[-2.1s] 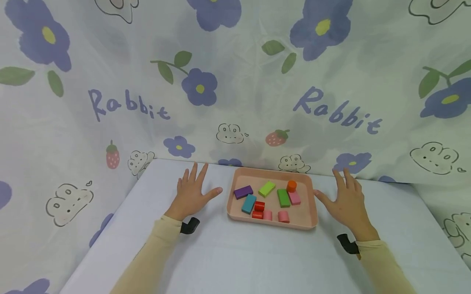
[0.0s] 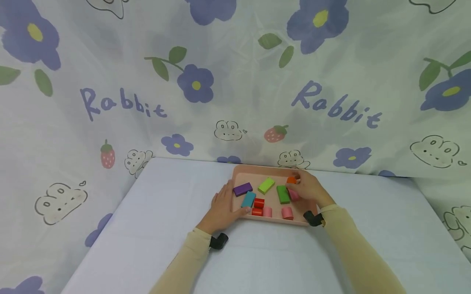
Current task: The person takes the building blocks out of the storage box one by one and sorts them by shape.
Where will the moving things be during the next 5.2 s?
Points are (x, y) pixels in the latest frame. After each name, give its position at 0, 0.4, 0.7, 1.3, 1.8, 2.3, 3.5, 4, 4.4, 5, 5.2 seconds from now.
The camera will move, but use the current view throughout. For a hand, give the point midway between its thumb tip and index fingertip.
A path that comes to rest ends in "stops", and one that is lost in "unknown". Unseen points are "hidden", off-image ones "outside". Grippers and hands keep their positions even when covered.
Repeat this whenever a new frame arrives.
orange cylinder block: (291, 180) (292, 180) (292, 180) (292, 178) (300, 176) (309, 175) (323, 181) (325, 183) stops
right hand: (282, 178) (282, 183) (284, 183) (284, 181) (292, 179) (301, 178) (316, 184) (319, 187) (320, 188) (322, 186) (323, 185)

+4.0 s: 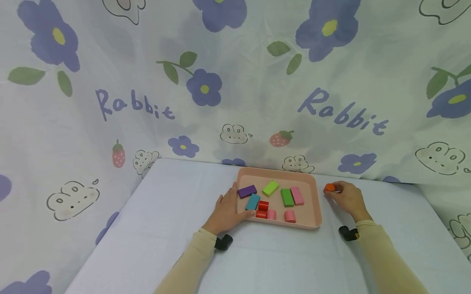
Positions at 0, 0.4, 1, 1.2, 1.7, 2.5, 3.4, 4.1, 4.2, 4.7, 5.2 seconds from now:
pink cylinder block: (290, 216) (290, 216) (290, 216) (290, 216) (290, 216) (290, 216) (288, 216) (289, 213) (291, 212) (295, 206) (303, 198)
right hand: (323, 191) (324, 192) (326, 191) (327, 189) (320, 191) (295, 202) (284, 216) (282, 216) (283, 215) (288, 207) (295, 201)

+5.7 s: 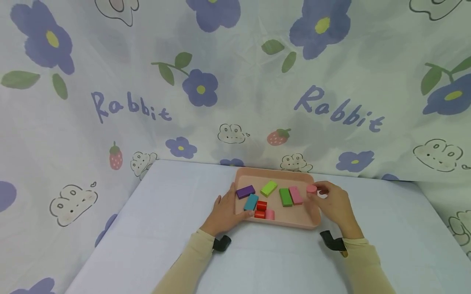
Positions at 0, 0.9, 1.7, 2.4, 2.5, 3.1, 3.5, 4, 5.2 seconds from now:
pink cylinder block: (311, 189) (329, 182) (341, 182) (343, 187) (342, 188) (340, 190) stops
right hand: (304, 190) (323, 181) (336, 182) (337, 188) (337, 189) (336, 191) (336, 188) (335, 182) (301, 183)

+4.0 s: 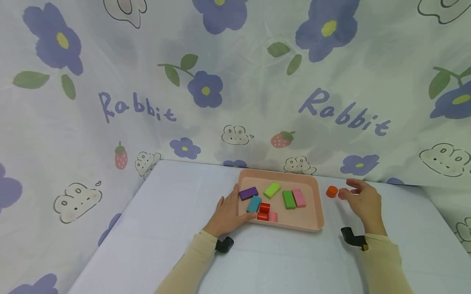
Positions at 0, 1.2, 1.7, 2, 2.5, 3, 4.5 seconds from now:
right hand: (339, 186) (304, 187) (289, 196) (277, 203) (269, 209) (264, 215) (268, 214)

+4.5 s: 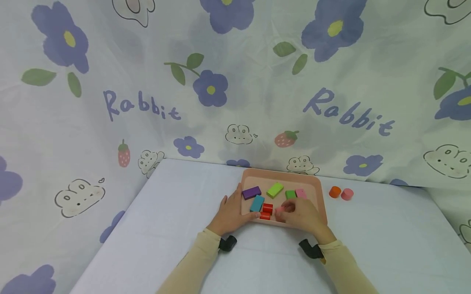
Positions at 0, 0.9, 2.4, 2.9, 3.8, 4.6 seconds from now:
pink cylinder block: (280, 211) (297, 200) (342, 186) (353, 185) (363, 188) (361, 194)
right hand: (272, 213) (289, 203) (335, 186) (347, 186) (358, 190) (357, 196)

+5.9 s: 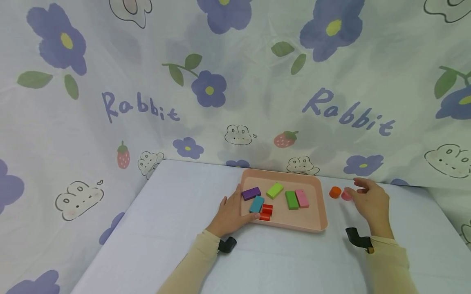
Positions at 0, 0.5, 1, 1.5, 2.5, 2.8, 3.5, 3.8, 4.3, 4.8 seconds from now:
red cylinder block: (267, 209) (267, 209) (267, 209) (267, 209) (267, 209) (266, 209) (267, 208) (268, 207) (274, 203) (286, 200)
right hand: (346, 185) (326, 185) (308, 189) (288, 198) (258, 207) (258, 207) (258, 209) (259, 210) (263, 205) (275, 202)

